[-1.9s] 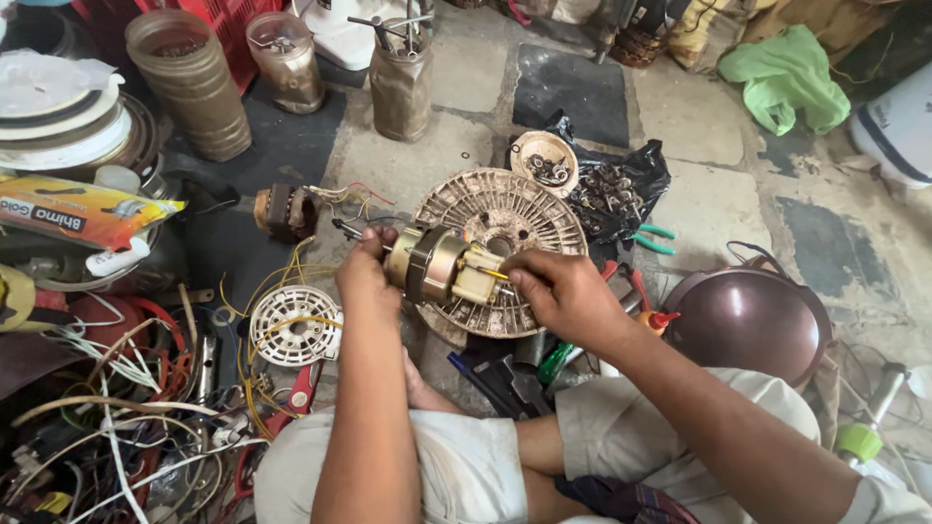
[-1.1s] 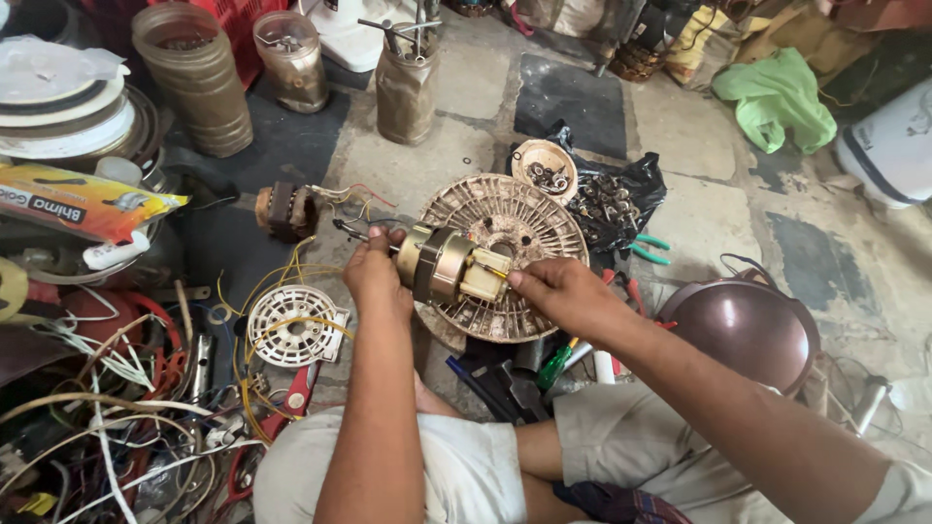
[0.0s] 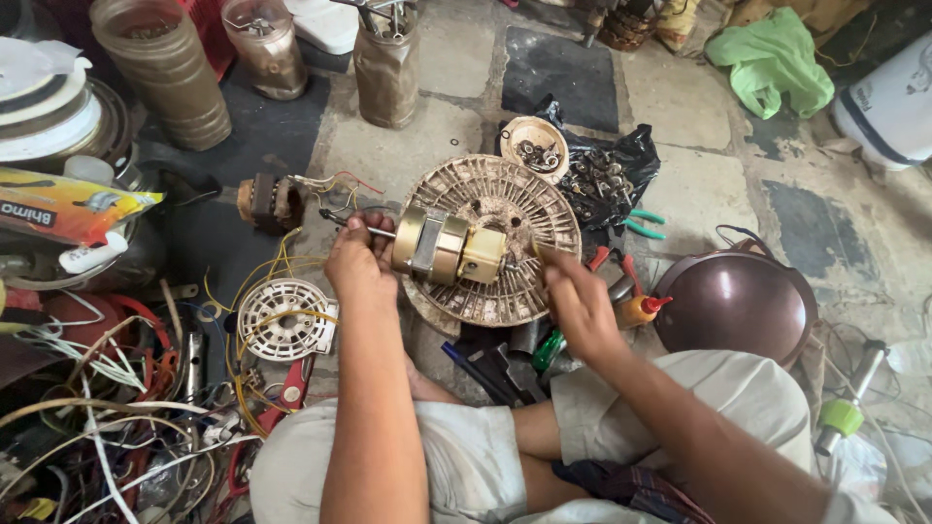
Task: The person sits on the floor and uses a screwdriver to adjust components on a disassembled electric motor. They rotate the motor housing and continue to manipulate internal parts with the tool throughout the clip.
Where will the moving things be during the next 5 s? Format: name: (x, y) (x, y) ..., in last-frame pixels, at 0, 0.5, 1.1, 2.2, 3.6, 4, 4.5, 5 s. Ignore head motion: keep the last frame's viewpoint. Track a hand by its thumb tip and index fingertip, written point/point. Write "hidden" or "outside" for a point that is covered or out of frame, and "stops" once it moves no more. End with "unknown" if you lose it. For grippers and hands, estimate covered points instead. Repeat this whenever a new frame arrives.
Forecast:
brass-coloured electric motor with cream gearbox: (440, 246) (435, 254) (434, 254) (439, 251) (435, 251) (439, 249) (436, 249) (420, 248)
yellow-handled screwdriver: (540, 256) (499, 304) (501, 315) (517, 301) (520, 258) (527, 248) (525, 315) (504, 300)
right hand: (549, 273)/(537, 254) (508, 310)/(494, 293) (510, 304)/(489, 300) (502, 306)/(504, 291) (479, 273)/(482, 254) (488, 252)/(486, 270) (509, 250)/(485, 309) (501, 307)/(490, 287)

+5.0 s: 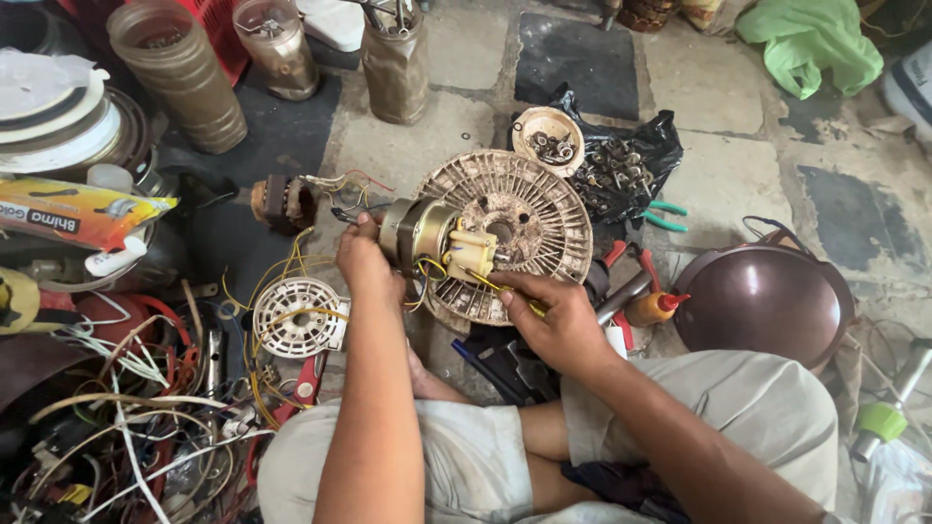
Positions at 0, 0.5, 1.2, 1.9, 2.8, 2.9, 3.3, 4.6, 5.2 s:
brass-coloured electric motor with cream gearbox: (428, 239) (428, 237) (433, 243) (438, 247) (442, 253) (443, 251) (437, 253) stops
yellow-handled screwdriver: (508, 291) (488, 284) (504, 293) (509, 274) (515, 273) (516, 270) (511, 271) (526, 284) (521, 283)
right hand: (506, 299)/(495, 279) (501, 290)/(485, 276) (500, 303)/(494, 282) (476, 285)/(490, 255) (483, 290)/(493, 251) (483, 288)/(493, 249) (480, 290)/(493, 250) (515, 292)/(508, 266) (510, 291)/(505, 264)

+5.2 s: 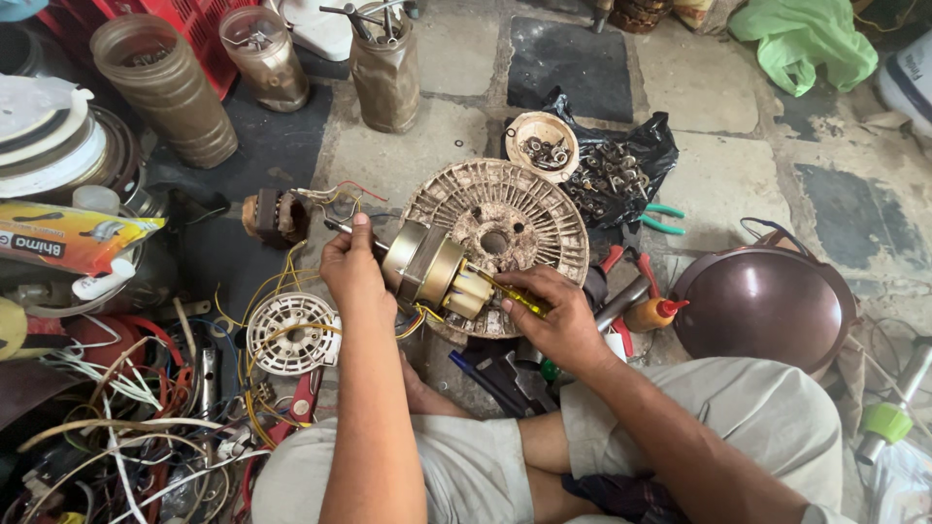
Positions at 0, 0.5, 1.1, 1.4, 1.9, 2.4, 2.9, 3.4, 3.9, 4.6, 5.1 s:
yellow-handled screwdriver: (517, 295) (517, 295) (497, 282) (495, 279) (499, 283) (503, 286) (517, 294) (503, 284) (511, 288) stops
left hand: (359, 217)/(360, 233) (358, 218)/(360, 235) (357, 222)/(359, 229) (325, 227)/(356, 238) (362, 234)/(368, 221) (363, 221)/(372, 219) (368, 223)/(372, 221) (365, 214)/(370, 229) (366, 222)/(374, 216) (381, 217)/(375, 226) (380, 213)/(379, 222)
right hand: (506, 304)/(500, 277) (503, 306)/(498, 278) (507, 281)/(502, 280) (502, 296)/(503, 281) (500, 297)/(501, 280) (500, 300)/(500, 283) (502, 302)/(502, 284) (511, 295)/(504, 281) stops

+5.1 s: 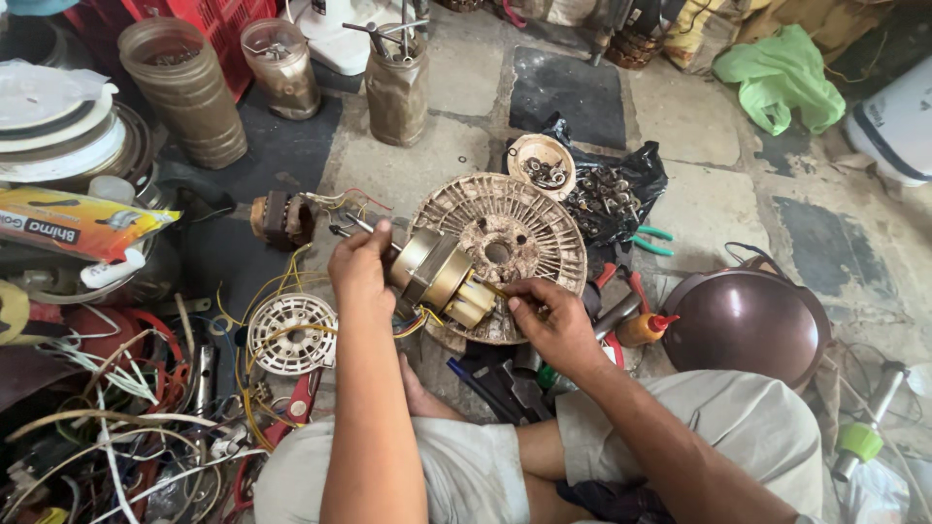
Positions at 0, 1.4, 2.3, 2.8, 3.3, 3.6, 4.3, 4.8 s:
brass-coloured electric motor with cream gearbox: (437, 272) (436, 273) (438, 273) (439, 273) (432, 269) (435, 267) (396, 261) (420, 262)
yellow-handled screwdriver: (513, 297) (505, 294) (500, 291) (506, 288) (718, 339) (677, 330) (569, 342) (599, 360)
left hand: (385, 221)/(384, 230) (372, 224)/(376, 220) (379, 224)/(385, 225) (379, 220)/(375, 233) (362, 227)/(370, 241) (364, 244)/(373, 232) (349, 241)/(344, 242) (396, 229)/(383, 241)
right hand: (512, 304)/(507, 291) (503, 306)/(503, 287) (508, 298)/(506, 289) (519, 306)/(515, 294) (699, 353)/(680, 350) (662, 349)/(651, 349) (557, 357)/(553, 363) (588, 366)/(597, 348)

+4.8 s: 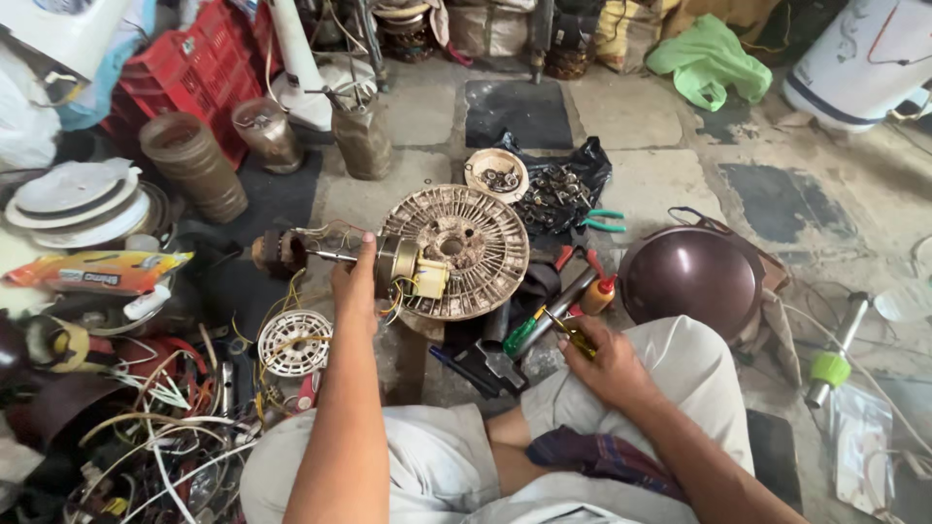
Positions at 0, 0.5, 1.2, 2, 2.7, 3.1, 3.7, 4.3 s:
brass-coloured electric motor with cream gearbox: (396, 265) (432, 269) (453, 263) (463, 271) (463, 276) (472, 277) stops
yellow-handled screwdriver: (574, 338) (504, 268) (527, 265) (536, 276) (522, 269) (521, 266) (521, 270) (556, 289)
left hand: (369, 236)/(359, 250) (395, 250)/(392, 257) (415, 247)/(410, 248) (383, 247)/(388, 251) (490, 326)/(441, 221) (493, 323)/(458, 236) (503, 317)/(453, 237) (493, 313)/(457, 236)
right hand: (564, 344)/(571, 327) (472, 299)/(482, 274) (483, 280)/(501, 246) (495, 294)/(507, 265) (492, 296)/(511, 246) (493, 296)/(511, 244) (508, 290)/(502, 251) (546, 299)/(535, 276)

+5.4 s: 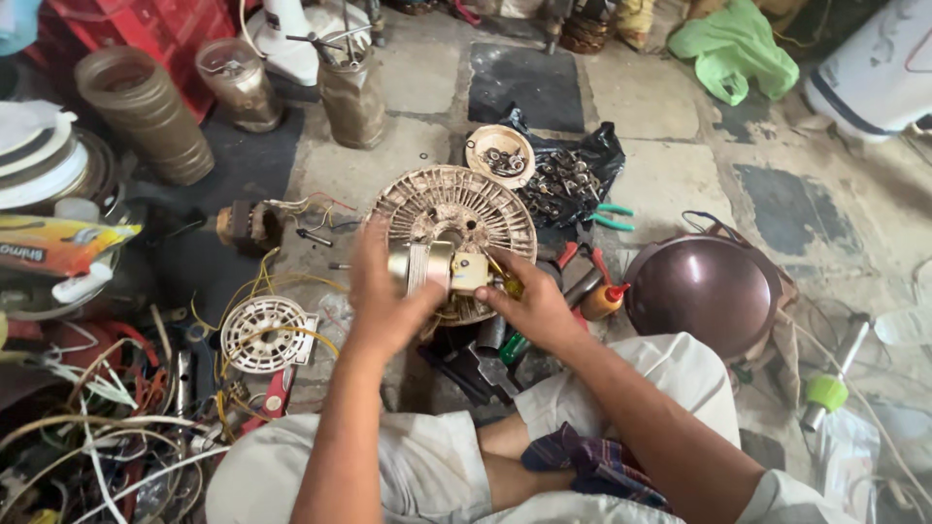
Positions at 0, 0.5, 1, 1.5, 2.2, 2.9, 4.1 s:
brass-coloured electric motor with cream gearbox: (431, 269) (434, 272) (432, 275) (427, 271) (418, 292) (416, 287) (424, 278)
yellow-handled screwdriver: (502, 277) (512, 277) (508, 278) (507, 277) (494, 298) (485, 304) (497, 292)
left hand: (437, 284)/(378, 221) (335, 252)/(345, 241) (337, 250)/(343, 247) (344, 251)/(357, 236) (334, 243)/(352, 236) (331, 246)/(350, 240) (346, 236)/(360, 229)
right hand: (480, 294)/(490, 250) (482, 287)/(489, 253) (481, 288)/(487, 257) (483, 282)/(487, 261) (496, 303)/(486, 288) (489, 310)/(479, 294) (491, 301)/(500, 280)

